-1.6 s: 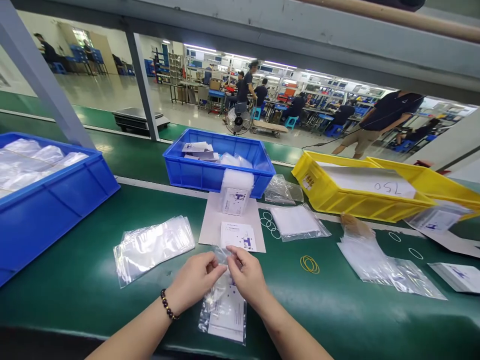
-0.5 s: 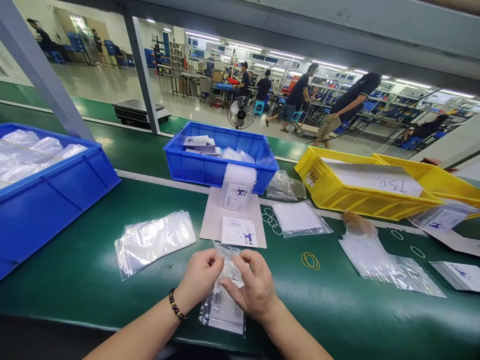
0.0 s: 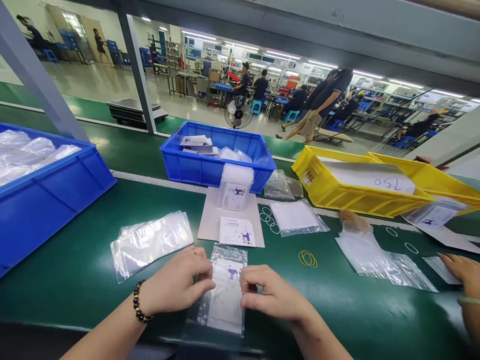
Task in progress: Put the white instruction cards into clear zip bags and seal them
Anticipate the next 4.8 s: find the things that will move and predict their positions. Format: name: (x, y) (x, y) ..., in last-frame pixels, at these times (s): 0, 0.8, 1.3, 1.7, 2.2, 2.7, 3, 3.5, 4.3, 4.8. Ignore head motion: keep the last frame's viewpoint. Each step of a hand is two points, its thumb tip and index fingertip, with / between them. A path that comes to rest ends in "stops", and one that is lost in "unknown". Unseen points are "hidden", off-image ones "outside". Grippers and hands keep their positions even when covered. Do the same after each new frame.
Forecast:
clear zip bag: (223, 290) (225, 293) (228, 300) (225, 296) (220, 300) (220, 299) (220, 299) (220, 299) hidden hidden
white instruction card: (237, 231) (243, 234) (228, 312) (225, 307) (221, 309) (223, 301) (223, 301) (223, 301) (223, 301) hidden
clear zip bag: hidden hidden hidden hidden (153, 240) (157, 236) (173, 259) (206, 276) (219, 285) (226, 289)
left hand: (212, 276)/(205, 285) (223, 274)/(223, 282) (227, 271)/(228, 271) (223, 267)/(219, 273) (223, 266)/(224, 271) (158, 239)/(154, 246) (191, 252)/(186, 261) (217, 248)/(212, 263) (224, 259)/(212, 274) (221, 265)/(220, 268)
right hand: (236, 289)/(243, 297) (259, 228)/(260, 224) (236, 278)/(236, 286) (236, 267)/(236, 271) (230, 263)/(231, 273) (243, 253)/(241, 254) (224, 255)/(221, 245) (220, 262)/(213, 253) (233, 252)/(230, 263) (234, 272)/(231, 279)

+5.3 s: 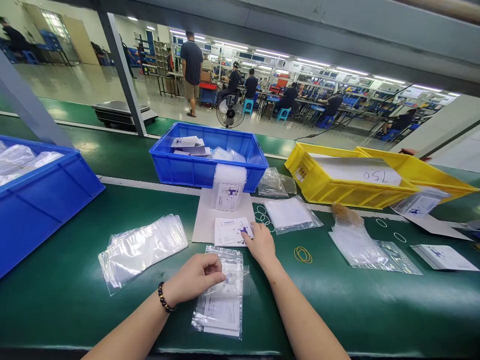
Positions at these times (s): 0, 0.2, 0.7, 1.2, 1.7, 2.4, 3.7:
clear zip bag: (223, 286) (222, 289) (221, 291) (219, 294) (220, 292) (216, 294) (217, 304)
white instruction card: (233, 232) (235, 229) (226, 282) (222, 300) (221, 298) (217, 297) (218, 308)
clear zip bag: hidden hidden hidden (145, 248) (145, 248) (145, 248) (197, 282)
left hand: (224, 274)/(218, 280) (222, 271)/(219, 278) (223, 262)/(221, 270) (221, 255)/(214, 262) (220, 256)/(215, 262) (200, 249)/(201, 247) (214, 254)/(209, 270)
right hand: (244, 233)/(246, 227) (252, 227)/(255, 218) (233, 257)/(232, 261) (227, 263)/(223, 254) (226, 257)/(229, 262) (228, 254)/(228, 250) (216, 264)/(212, 267)

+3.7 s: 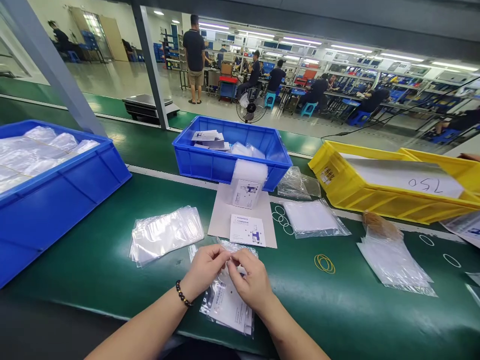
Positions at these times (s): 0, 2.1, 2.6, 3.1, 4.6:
clear zip bag: (214, 275) hidden (244, 273) (232, 282) (229, 300)
white instruction card: (247, 230) (250, 225) (246, 280) (233, 288) (230, 305)
clear zip bag: (167, 233) (167, 233) (167, 233) (167, 233) (213, 247)
right hand: (233, 260)/(228, 263) (267, 226)/(271, 213) (242, 262)/(243, 263) (235, 261)/(234, 247) (229, 252)/(227, 239)

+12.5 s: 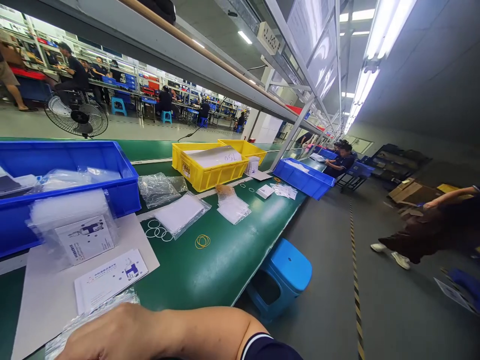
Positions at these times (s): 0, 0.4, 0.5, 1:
white instruction card: (111, 279) (111, 279) (111, 279) (119, 267)

